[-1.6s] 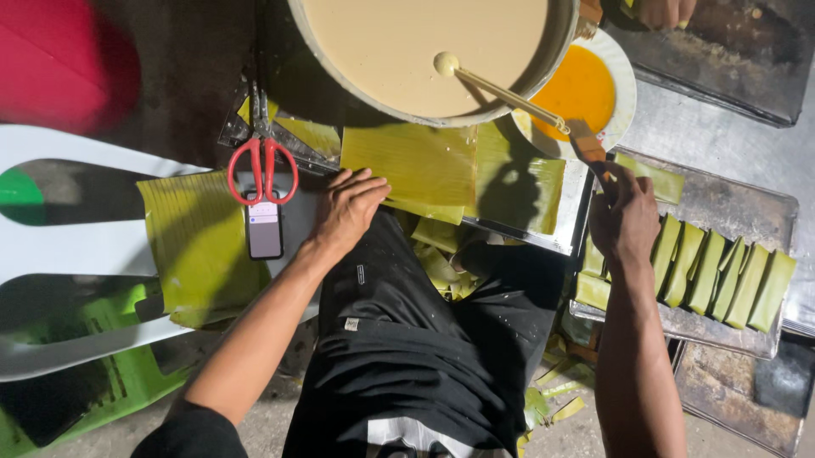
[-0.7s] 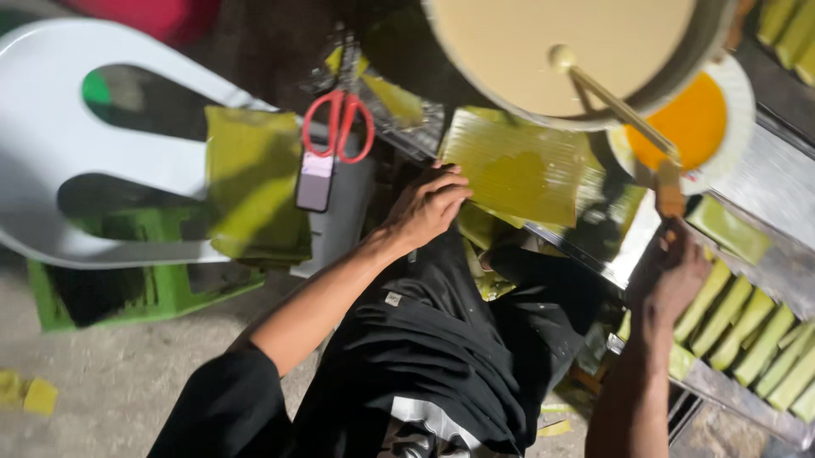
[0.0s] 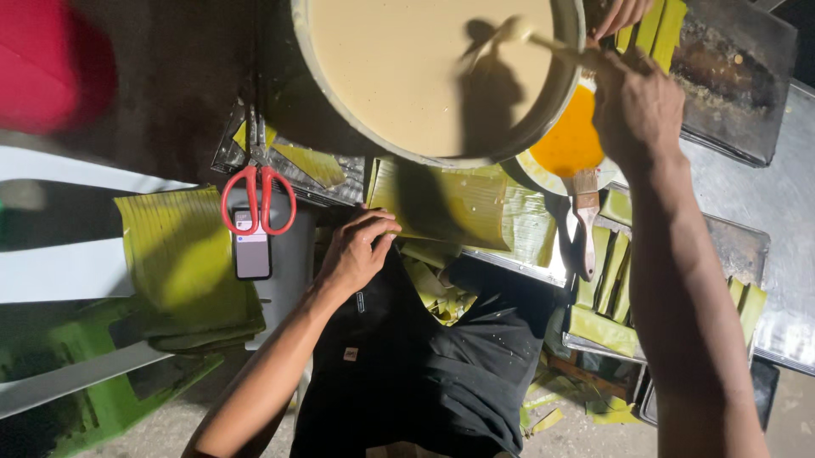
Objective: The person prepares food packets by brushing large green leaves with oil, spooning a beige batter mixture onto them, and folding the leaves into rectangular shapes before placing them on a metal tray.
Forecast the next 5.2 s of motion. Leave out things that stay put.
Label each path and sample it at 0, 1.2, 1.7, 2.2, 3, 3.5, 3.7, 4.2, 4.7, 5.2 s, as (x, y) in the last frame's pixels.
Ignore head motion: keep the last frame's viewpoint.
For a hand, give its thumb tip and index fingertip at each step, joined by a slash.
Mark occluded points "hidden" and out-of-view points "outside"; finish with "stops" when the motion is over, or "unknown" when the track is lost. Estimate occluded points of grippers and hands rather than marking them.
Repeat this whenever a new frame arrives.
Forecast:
long pale yellow spoon: (560, 47) (503, 221) (519, 129) stops
yellow-green banana leaf wrapper: (441, 204) (461, 210) (456, 202) (448, 217) (463, 230) (444, 226) (439, 227) (490, 266) (686, 380) (683, 362)
left hand: (393, 234)/(394, 227) (408, 234)/(405, 228) (402, 198)/(415, 165) (413, 212)/(412, 202) (419, 213)/(406, 175) (394, 228)/(400, 217) (390, 232)/(400, 220) (411, 211)/(410, 207) (635, 361)/(643, 348) (649, 368)/(656, 359)
right hand: (606, 78)/(588, 55) (532, 247)/(526, 231) (493, 208)/(484, 196) (468, 235)/(466, 207) (483, 234)/(492, 214) (480, 200)/(487, 205) (452, 217)/(471, 216) (499, 281)/(502, 274) (690, 389)/(696, 384) (685, 372)/(688, 371)

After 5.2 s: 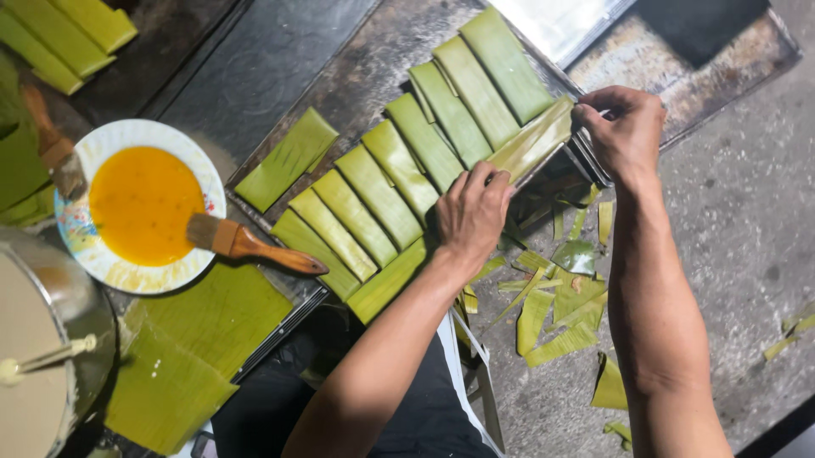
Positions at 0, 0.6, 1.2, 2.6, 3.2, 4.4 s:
wooden-handled basting brush: (250, 244) (250, 244) (250, 244) (250, 244) (250, 244) (217, 377)
ribbed banana leaf wrapper: outside outside outside outside (263, 379) (255, 328)
bunch of green banana leaves: hidden hidden hidden outside (228, 442) (106, 457)
left hand: (513, 191)/(506, 177) (233, 397)/(211, 393) outside outside (169, 453)/(163, 426) (210, 402)/(204, 401)
right hand: (584, 109)/(588, 102) (285, 268)/(240, 243) (346, 364)/(327, 353) (337, 366)/(324, 352) (382, 339)/(376, 324) (257, 388)/(226, 377)

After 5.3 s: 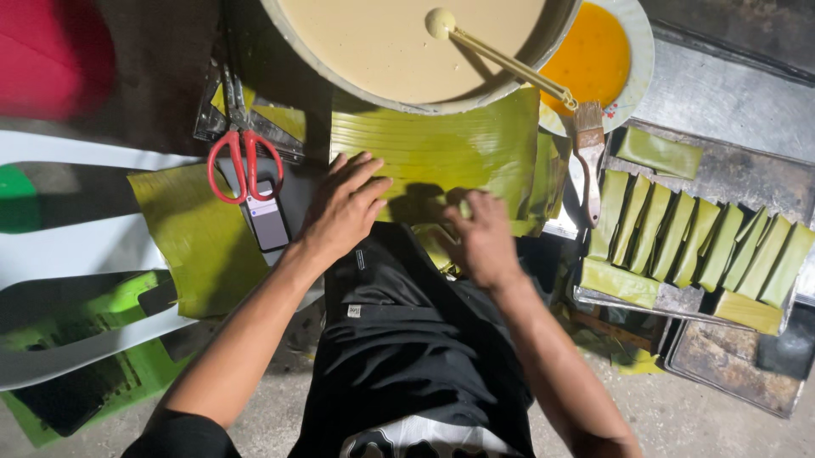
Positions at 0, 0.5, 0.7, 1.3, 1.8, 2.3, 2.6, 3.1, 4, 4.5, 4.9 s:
long pale yellow spoon: (498, 57) (498, 57) (498, 57) (498, 57) (498, 57) (498, 57) (498, 57) (498, 57) (556, 83) (481, 205) (493, 61)
ribbed banana leaf wrapper: (433, 159) (433, 164) (432, 163) (427, 168) (451, 199) (454, 205) (438, 186) (428, 171) (428, 171) (428, 171) (449, 179)
torn banana leaf strip: hidden (393, 214) (379, 209) (623, 324) hidden hidden hidden hidden hidden hidden hidden
torn banana leaf strip: hidden hidden hidden hidden hidden (384, 146) (577, 169) hidden hidden hidden hidden
left hand: (384, 205)/(388, 184) (363, 211)/(378, 199) (367, 211)/(379, 197) (359, 208)/(364, 203) (361, 219)/(366, 218) (362, 213)/(362, 212) (359, 209)/(359, 208) (366, 216)/(370, 208) (374, 208)/(372, 202) (372, 214)/(372, 207) (383, 166)/(385, 152)
right hand: (443, 235)/(450, 214) (422, 227)/(425, 205) (402, 214)/(406, 204) (591, 365)/(591, 330) (413, 147)/(410, 119) (391, 152)/(408, 142) (641, 218)/(664, 207) (581, 242)/(616, 212) (612, 102)/(603, 92) (524, 228)/(516, 202) (519, 126)/(523, 101)

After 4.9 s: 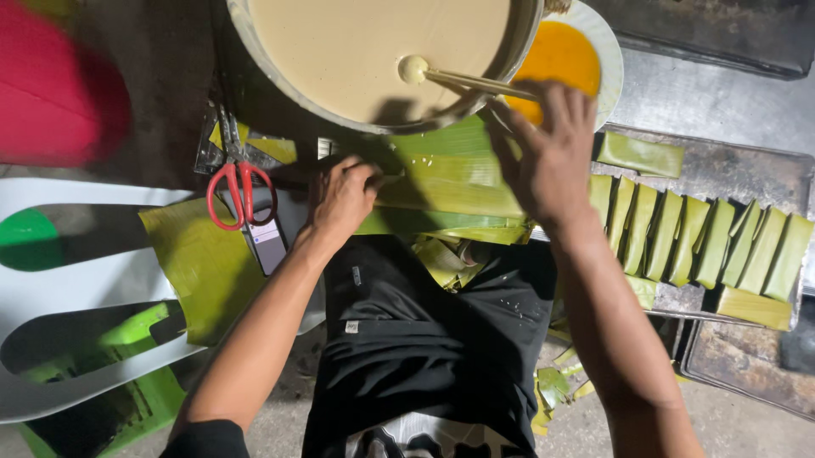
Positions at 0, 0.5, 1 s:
ribbed banana leaf wrapper: (439, 193) (411, 196) (417, 201)
left hand: (375, 186)/(376, 172) (374, 191)/(381, 170) (360, 195)/(347, 169)
right hand: (492, 138)/(492, 116) (461, 202)/(453, 184) (451, 237)/(469, 195)

